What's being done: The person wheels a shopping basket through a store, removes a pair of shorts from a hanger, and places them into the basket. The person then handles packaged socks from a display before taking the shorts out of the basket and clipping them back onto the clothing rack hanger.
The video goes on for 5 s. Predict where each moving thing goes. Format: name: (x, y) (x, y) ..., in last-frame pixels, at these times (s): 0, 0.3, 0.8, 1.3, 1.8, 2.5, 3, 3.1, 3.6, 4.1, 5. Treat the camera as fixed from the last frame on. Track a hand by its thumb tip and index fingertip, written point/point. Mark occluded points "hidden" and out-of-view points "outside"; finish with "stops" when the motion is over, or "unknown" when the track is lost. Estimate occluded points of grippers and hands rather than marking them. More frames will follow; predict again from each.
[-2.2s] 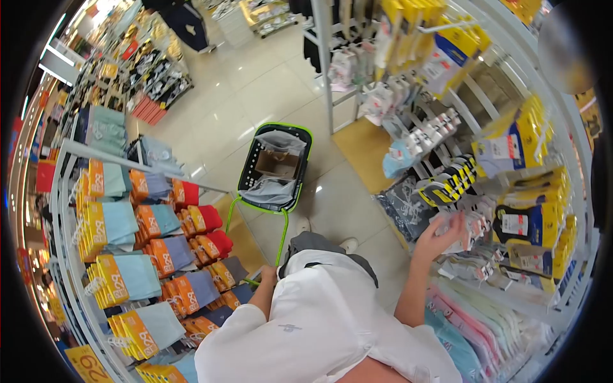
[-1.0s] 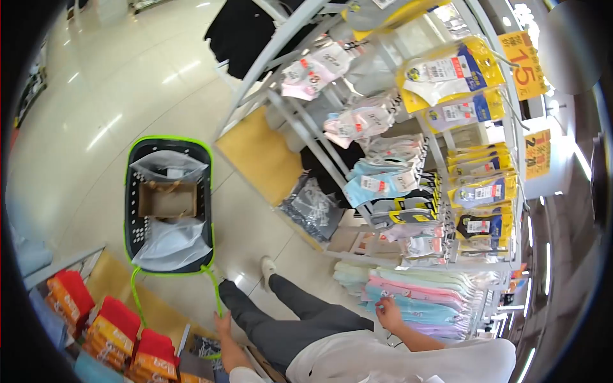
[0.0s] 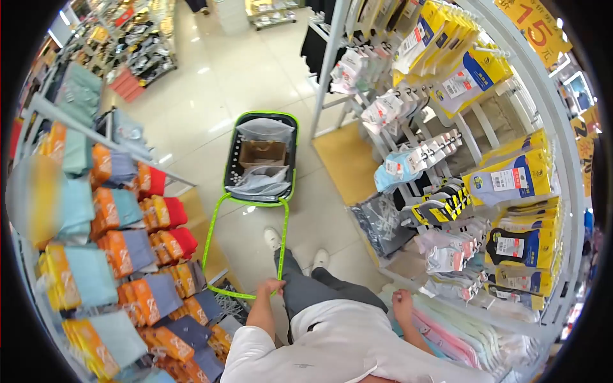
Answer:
black wheeled shopping basket with green handle: (262, 160) (261, 164) (257, 175) (244, 164) (244, 143) (255, 90) (251, 64) (244, 59) (238, 35) (260, 16) (302, 1)
left hand: (284, 278)/(282, 282) (294, 274)/(288, 275) (308, 267)/(306, 256) (239, 257)/(234, 267) (238, 243)/(235, 252) (222, 163)/(218, 174) (185, 132)/(181, 137) (178, 140)/(175, 148) (169, 167)/(171, 169) (183, 97)/(184, 100) (208, 45)/(208, 46)
right hand: (395, 295)/(396, 293) (388, 274)/(389, 271) (315, 246)/(308, 251) (319, 234)/(317, 235) (314, 216)/(315, 225) (256, 169)/(271, 175) (218, 142)/(230, 145) (208, 135)/(220, 137) (189, 85)/(198, 89) (200, 41)/(205, 49) (252, 5)/(253, 12)

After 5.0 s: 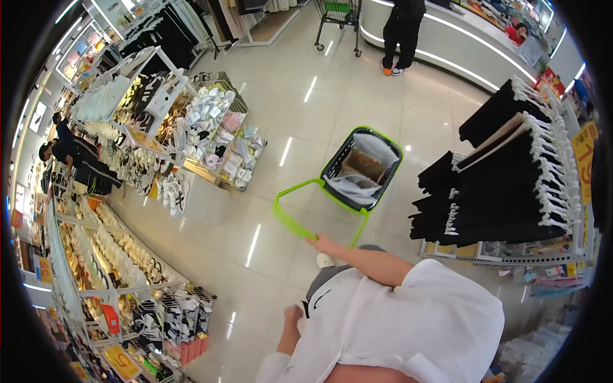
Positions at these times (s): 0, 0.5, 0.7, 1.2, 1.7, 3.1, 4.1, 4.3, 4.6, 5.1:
black wheeled shopping basket with green handle: (362, 169) (378, 131) (387, 121) (409, 105) (432, 105) (490, 130) (513, 149) (515, 153) (513, 153) (507, 155)
left hand: (299, 308)/(299, 308) (267, 214)/(268, 217) (281, 202)/(282, 206) (305, 126)/(303, 129) (372, 63)/(371, 63) (470, 103)/(466, 102) (497, 111)/(496, 109) (498, 114)/(499, 114) (497, 108)/(497, 108) (491, 102)/(490, 103)
right hand: (306, 239)/(313, 241) (309, 154)/(314, 163) (322, 125)/(326, 135) (358, 86)/(358, 95) (387, 77)/(387, 85) (472, 114)/(471, 115) (452, 149)/(450, 148) (473, 138)/(474, 137) (488, 143)/(485, 143) (481, 158)/(480, 156)

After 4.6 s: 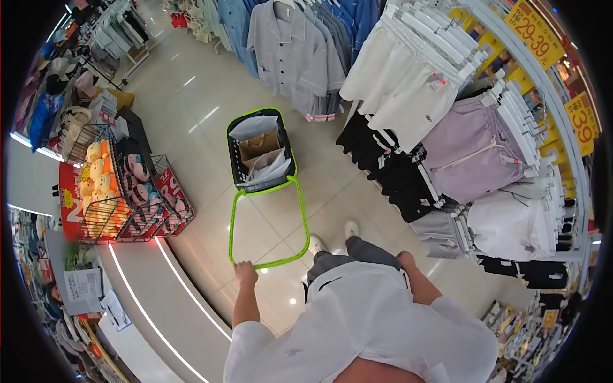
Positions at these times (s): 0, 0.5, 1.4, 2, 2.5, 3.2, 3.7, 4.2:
black wheeled shopping basket with green handle: (261, 152) (268, 162) (270, 157) (270, 156) (271, 157) (273, 163) stops
left hand: (253, 270)/(249, 266) (260, 289)/(253, 283) (291, 244)/(288, 248) (286, 195)/(287, 199) (292, 176)/(286, 182) (290, 172)/(281, 180) stops
right hand: (396, 256)/(398, 258) (399, 237)/(400, 242) (383, 165)/(387, 168) (353, 135)/(356, 137) (276, 122)/(276, 121) (270, 145)/(274, 149) (282, 152)/(285, 153) (272, 143)/(274, 143)

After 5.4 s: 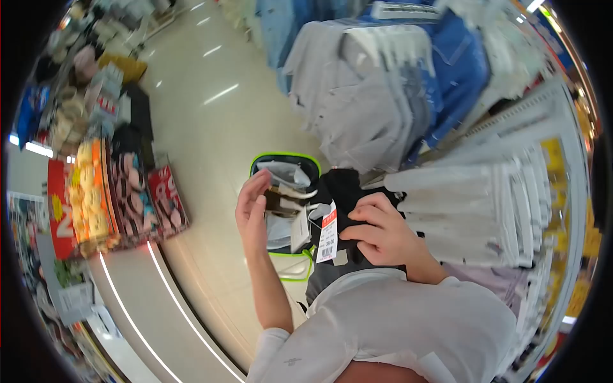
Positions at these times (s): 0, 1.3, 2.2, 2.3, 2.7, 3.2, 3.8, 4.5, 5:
black shorts with white drawstring: (343, 215) outside (496, 376) (496, 375) (483, 364) (496, 354) (484, 349) (495, 349) (501, 343)
left hand: (260, 191)/(261, 176) (473, 376)/(473, 367) (525, 363)/(525, 359) (529, 351)/(530, 347) (495, 327)/(500, 315) (512, 331)/(519, 327) (504, 327)/(513, 316) (506, 326)/(508, 318) (515, 317)/(512, 313)
right hand: (365, 232)/(349, 231) outside (489, 376)/(496, 371) (493, 376)/(499, 370) (502, 364)/(504, 365) (497, 358)/(501, 354) (492, 351)/(494, 347) (509, 348)/(511, 344) (504, 349)/(510, 346)

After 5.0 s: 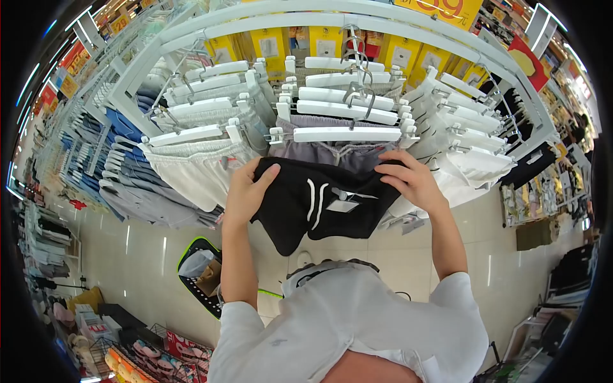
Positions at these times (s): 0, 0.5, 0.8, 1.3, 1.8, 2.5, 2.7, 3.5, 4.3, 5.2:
black shorts with white drawstring: (322, 199) (308, 203) (314, 199) (304, 207) (307, 200) (290, 193) (286, 191) (278, 198) (284, 210) (295, 201)
white clip hanger: (348, 135) (348, 135) (348, 135) (348, 135) (348, 135) (349, 134) (345, 139) (317, 146) (323, 150) (342, 151)
left hand: (277, 169)/(277, 170) (264, 180)/(259, 171) (266, 182)/(263, 174) (281, 174)/(268, 164) (267, 165)/(263, 159) (265, 157)/(269, 145) (256, 159)/(261, 146) (251, 171)/(258, 159) (267, 179)/(261, 152) (273, 170)/(270, 158)
right hand: (387, 180)/(382, 169) (381, 192)/(386, 185) (386, 184)/(387, 171) (369, 194)/(368, 184) (367, 190)/(367, 179) (275, 130)/(284, 107) (271, 129)/(283, 108) (261, 168)/(262, 146) (263, 167)/(260, 149) (326, 209)/(327, 198)

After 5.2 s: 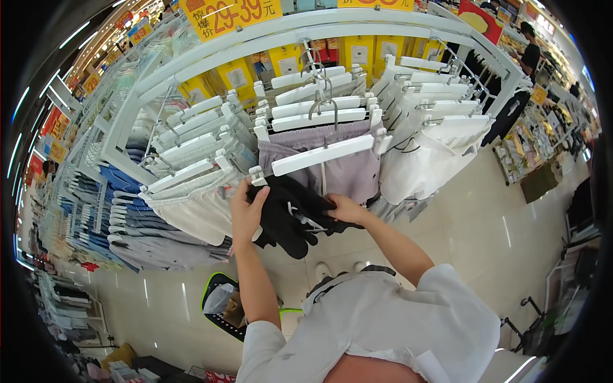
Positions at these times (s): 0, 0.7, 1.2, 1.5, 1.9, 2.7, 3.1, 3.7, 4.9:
black shorts with white drawstring: (293, 213) (329, 199) (347, 197) (339, 193) (340, 191) (335, 195) (337, 197) (335, 199) (331, 197)
white clip hanger: (323, 155) (328, 158) (340, 152) (343, 152) (349, 150) (342, 151) (343, 153) (336, 155) (327, 144)
left hand: (265, 187)/(260, 178) (266, 178)/(263, 177) (343, 196)/(329, 182) (390, 195)/(383, 185) (385, 188)/(382, 182) (386, 188)/(385, 183) (392, 191)/(390, 186) (395, 181)/(392, 175) (262, 152)/(270, 160)
right hand: (325, 214)/(324, 203) (398, 188)/(395, 134) (398, 183)/(393, 166) (399, 181)/(395, 166) (406, 169)/(401, 148) (403, 160)/(401, 147) (403, 160)/(403, 152) (397, 161)/(399, 153) (393, 127)/(386, 132)

